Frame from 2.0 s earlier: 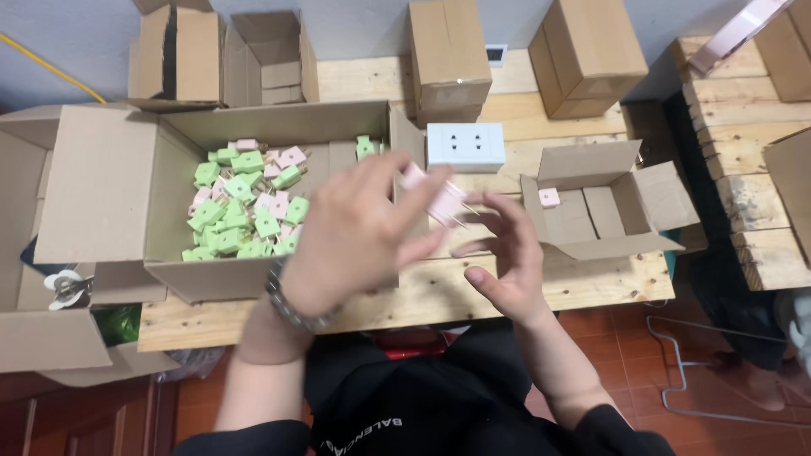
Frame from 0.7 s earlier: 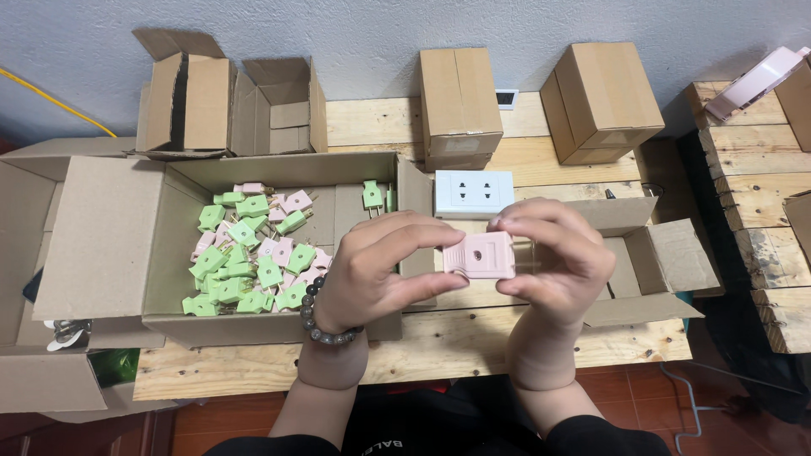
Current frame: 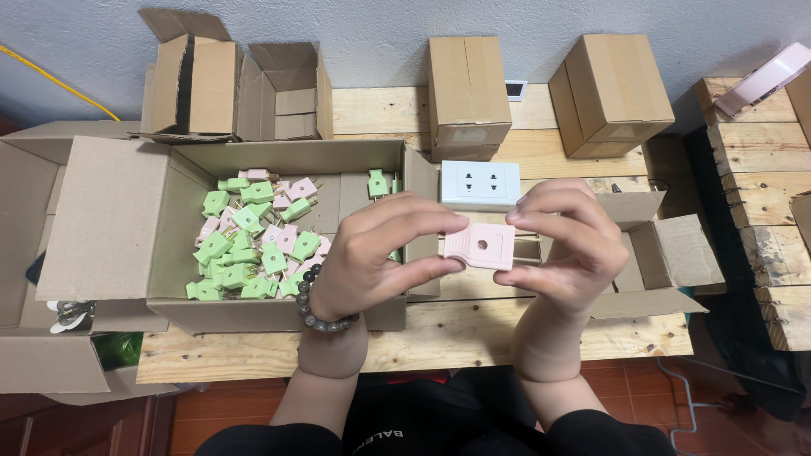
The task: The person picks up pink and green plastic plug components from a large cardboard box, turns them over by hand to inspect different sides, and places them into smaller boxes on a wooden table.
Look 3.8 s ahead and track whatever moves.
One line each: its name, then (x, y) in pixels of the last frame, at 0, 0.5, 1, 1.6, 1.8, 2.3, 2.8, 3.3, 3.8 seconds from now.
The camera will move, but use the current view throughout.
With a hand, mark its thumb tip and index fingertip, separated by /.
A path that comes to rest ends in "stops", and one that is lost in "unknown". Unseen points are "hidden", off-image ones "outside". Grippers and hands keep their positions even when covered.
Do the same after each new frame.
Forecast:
left hand: (461, 259)/(467, 226) (481, 263)/(481, 214) (492, 263)/(493, 222) (480, 271)/(470, 213) (482, 282)/(472, 221) (463, 242)/(477, 213) (464, 271)/(463, 219) (489, 275)/(480, 241) (482, 292)/(443, 226)
right hand: (488, 278)/(512, 224) (490, 267)/(518, 217) (471, 243)/(489, 216) (497, 269)/(512, 223) (498, 287)/(512, 236) (474, 279)/(498, 265) (497, 272)/(515, 237) (483, 235)/(482, 204) (501, 266)/(490, 228)

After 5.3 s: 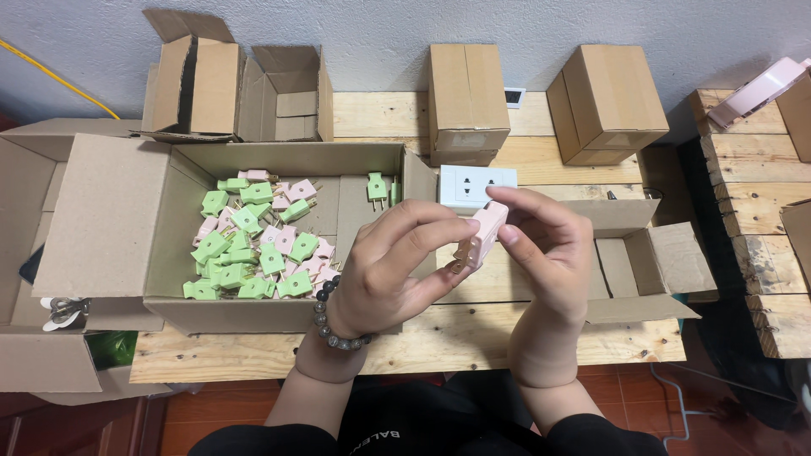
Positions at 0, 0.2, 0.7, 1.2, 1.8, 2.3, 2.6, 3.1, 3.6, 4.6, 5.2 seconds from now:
pink plastic plug: (483, 234) (485, 233) (486, 242) (485, 246) (499, 261) (507, 238) (485, 237) (473, 193) (475, 187) (476, 178) hidden
left hand: (471, 254)/(476, 229) (460, 249)/(464, 215) (468, 271)/(462, 221) (469, 252)/(478, 212) (479, 285)/(479, 222) (490, 261)/(497, 215) (500, 274)/(492, 209) (470, 204)/(472, 175) (457, 200)/(453, 184) (480, 192)/(475, 173) (492, 184)/(492, 189)
right hand: (500, 227)/(492, 194) (499, 250)/(509, 198) (517, 261)/(519, 223) (483, 283)/(503, 250) (523, 278)/(516, 253) (544, 223)/(517, 257) (533, 221)/(477, 242) (444, 212)/(465, 187) (447, 224)/(476, 187) (461, 218)/(482, 192) (466, 212)/(498, 185)

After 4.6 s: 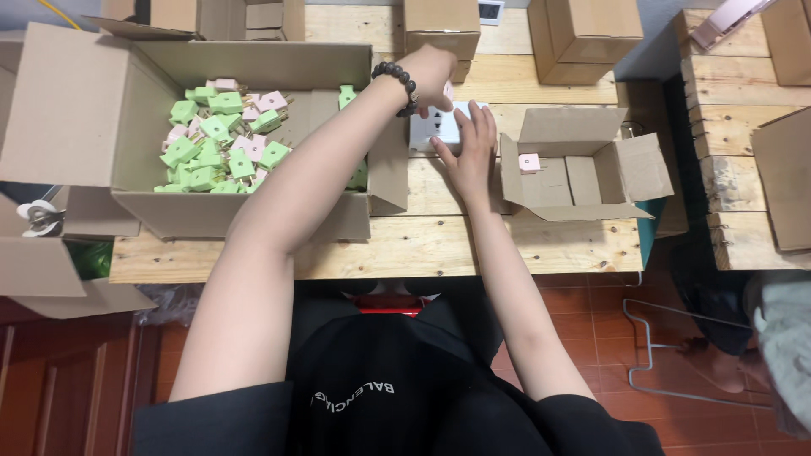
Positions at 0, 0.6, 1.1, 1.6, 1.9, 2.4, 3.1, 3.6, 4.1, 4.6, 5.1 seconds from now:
pink plastic plug: (447, 92) hidden hidden (468, 109) (476, 92) (452, 181) (567, 155) (528, 184) stops
pink plastic plug: (270, 101) (270, 101) (270, 101) (270, 101) (270, 101) (270, 101) (270, 101) (270, 101) (270, 101) (270, 101) (287, 116)
left hand: (451, 108)/(447, 88) (467, 106)/(467, 112) (481, 109)/(480, 118) (462, 117)/(460, 104) (480, 106)/(468, 90) (461, 194)/(460, 158) (453, 258)/(459, 225) (451, 255)/(455, 222) (452, 258)/(453, 235) (368, 284)/(386, 268) (287, 129)/(282, 113)
right hand: (434, 137)/(455, 111) (439, 131)/(472, 105) (448, 141)/(476, 108) (450, 129)/(473, 99) (447, 131)/(474, 107) (507, 201)/(470, 178) (582, 159)/(583, 150) (530, 189)/(543, 176) (523, 157)/(535, 155) (410, 231)/(421, 241) (408, 231)/(418, 240)

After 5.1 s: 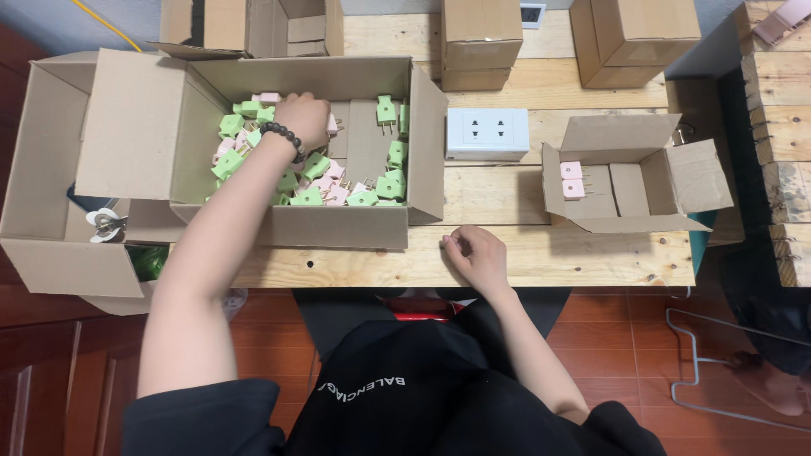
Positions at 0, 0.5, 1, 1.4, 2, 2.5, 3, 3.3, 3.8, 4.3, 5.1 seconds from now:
pink plastic plug: (327, 122) (415, 110) (473, 144) (471, 131) (465, 128) (476, 123) (457, 116) (457, 123) (454, 119) (461, 139) (466, 134)
left hand: (326, 135)/(321, 118) (407, 132)/(411, 88) (459, 161)/(462, 123) (445, 147)/(445, 107) (448, 118)/(459, 86) (447, 131)/(448, 88) (450, 132)/(450, 100) (468, 142)/(466, 115) (463, 136)/(451, 80) (461, 171)/(445, 109) (459, 139)/(463, 98)
right hand: (446, 239)/(456, 247) (452, 149)/(478, 93) (480, 168)/(501, 124) (489, 165)/(501, 116) (465, 163)/(487, 131) (494, 162)/(515, 111) (463, 139)/(471, 89) (447, 146)/(454, 95) (468, 147)/(495, 78) (468, 176)/(490, 135) (460, 177)/(487, 147)

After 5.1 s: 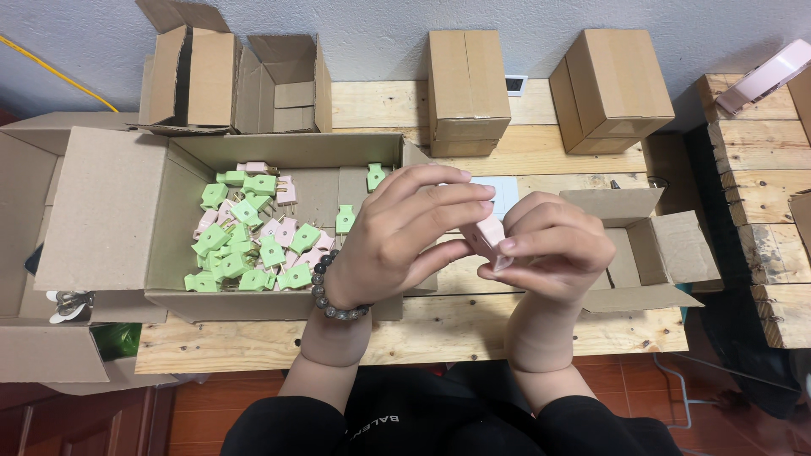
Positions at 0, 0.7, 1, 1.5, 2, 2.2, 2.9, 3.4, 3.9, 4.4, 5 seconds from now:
pink plastic plug: (487, 237) (485, 241) (480, 235) (496, 228) (483, 222) (485, 217) (479, 213) (476, 213) (468, 200) (451, 178) hidden
left hand: (480, 244)/(486, 206) (503, 277)/(490, 228) (494, 276)/(463, 208) (476, 257)/(465, 207) (458, 222)/(455, 220) (458, 221)/(460, 207) (481, 231)/(476, 199) (476, 225)/(473, 194) (467, 225)/(449, 171) (449, 194)/(446, 169) (455, 173)/(452, 168)
right hand: (477, 272)/(506, 245) (471, 232)/(470, 204) (495, 246)/(493, 208) (520, 250)/(523, 211) (504, 244)/(516, 238) (508, 234)/(520, 220) (506, 218)/(506, 157) (481, 240)/(496, 202) (506, 208)/(502, 187) (466, 215)/(474, 184) (493, 188)/(508, 165)

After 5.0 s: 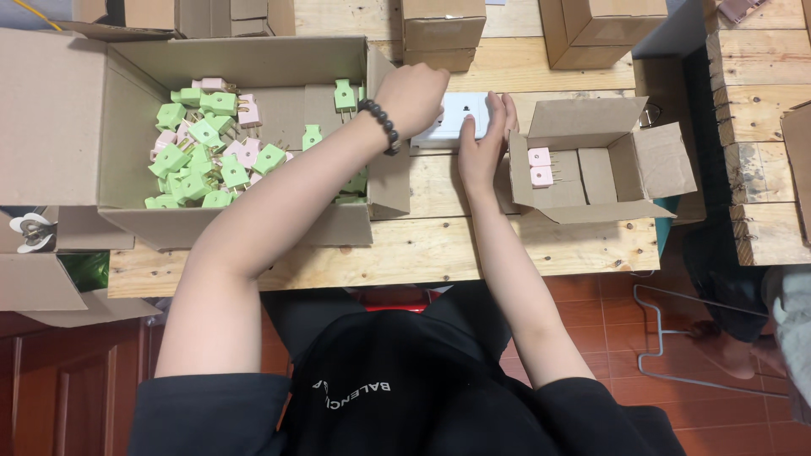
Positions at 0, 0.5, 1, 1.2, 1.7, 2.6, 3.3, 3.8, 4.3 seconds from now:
pink plastic plug: hidden hidden hidden (469, 75) (474, 83) (483, 97) (496, 206) (559, 198) (548, 201)
left hand: (433, 101)/(430, 96) (461, 98)/(459, 106) (448, 112)/(443, 109) (466, 86)/(472, 66) (472, 100)/(475, 105) (489, 117)/(481, 91) (459, 242)/(461, 194) (449, 265)/(451, 246) (448, 267)/(452, 247)
right hand: (474, 118)/(490, 93) (477, 124)/(487, 105) (489, 119)/(482, 101) (487, 120)/(482, 103) (488, 122)/(484, 108) (488, 132)/(526, 97) (504, 220)/(513, 193) (565, 203)/(575, 192) (550, 209)/(568, 188)

